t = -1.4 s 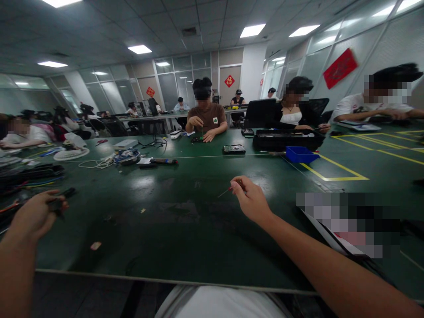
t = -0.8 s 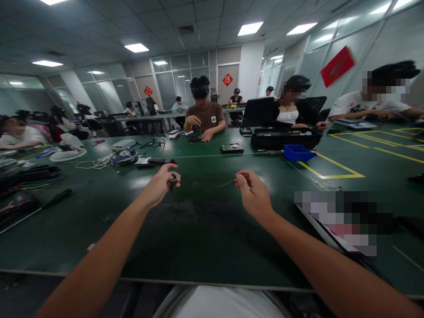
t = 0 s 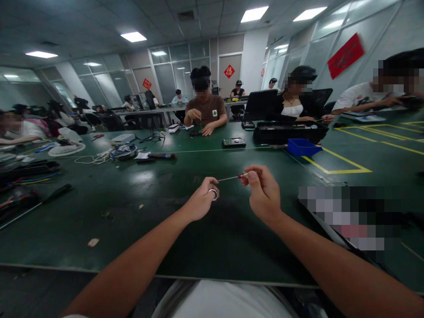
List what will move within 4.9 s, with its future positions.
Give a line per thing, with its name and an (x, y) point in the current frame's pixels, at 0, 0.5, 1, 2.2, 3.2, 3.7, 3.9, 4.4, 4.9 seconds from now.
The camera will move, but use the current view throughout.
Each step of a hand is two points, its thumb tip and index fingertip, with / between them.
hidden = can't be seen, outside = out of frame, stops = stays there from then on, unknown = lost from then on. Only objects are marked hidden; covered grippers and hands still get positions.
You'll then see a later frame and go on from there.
small red-handled screwdriver: (240, 177) (233, 185) (233, 183) (230, 185) (232, 183) (232, 183) (234, 184) (235, 177) (232, 180)
left hand: (214, 193)/(218, 185) (216, 197)/(219, 185) (218, 199)/(221, 190) (212, 188)/(219, 193) (216, 195)/(218, 189) (221, 198)/(223, 190) (222, 199)/(224, 192) (217, 193)/(220, 185) (217, 193)/(220, 183)
right hand: (250, 172)/(243, 171) (236, 179)/(233, 180) (236, 178)/(233, 178) (233, 182)/(231, 181) (234, 178)/(232, 181) (235, 179)/(232, 180) (237, 177)/(233, 179) (242, 166)/(239, 172) (237, 174)/(234, 176)

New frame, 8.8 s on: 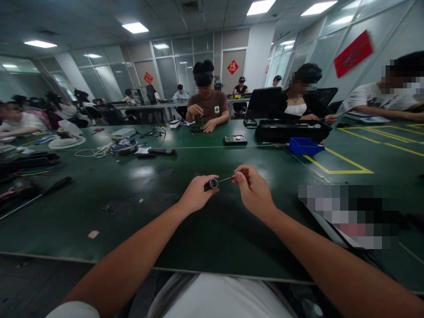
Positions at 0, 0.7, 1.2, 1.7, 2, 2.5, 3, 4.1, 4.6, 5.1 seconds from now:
left hand: (217, 189)/(219, 177) (216, 190)/(218, 177) (216, 189)/(218, 177) (217, 190)/(218, 178) (216, 192)/(218, 180) (217, 192)/(218, 180) (216, 192)/(217, 181) (220, 189)/(214, 187) (216, 189)/(215, 187) (214, 188)/(210, 187)

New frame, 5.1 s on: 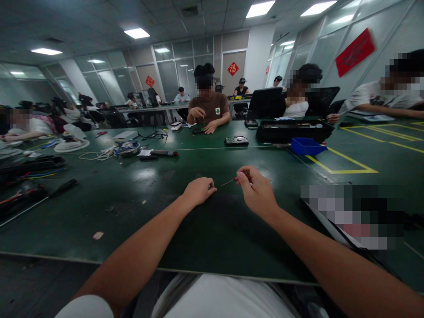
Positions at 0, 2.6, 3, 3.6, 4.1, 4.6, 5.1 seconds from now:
small red-handled screwdriver: (236, 179) (232, 183) (231, 182) (244, 175) (241, 177) stops
black cylindrical device with silver rim: hidden hidden (77, 177) (211, 177) (216, 184) stops
right hand: (238, 173)/(236, 176) (233, 176)/(232, 179) (233, 176)/(231, 179) (252, 167)/(247, 169) (244, 170)/(242, 173) stops

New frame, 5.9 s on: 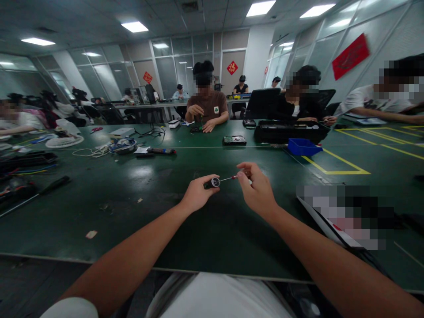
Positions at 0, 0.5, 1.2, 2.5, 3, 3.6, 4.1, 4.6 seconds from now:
right hand: (238, 172)/(235, 169) (245, 163)/(242, 168) (236, 173)/(232, 174) (236, 171)/(231, 175) (241, 165)/(238, 169) (241, 168)/(238, 171) (239, 169)/(235, 171) (236, 171)/(233, 173)

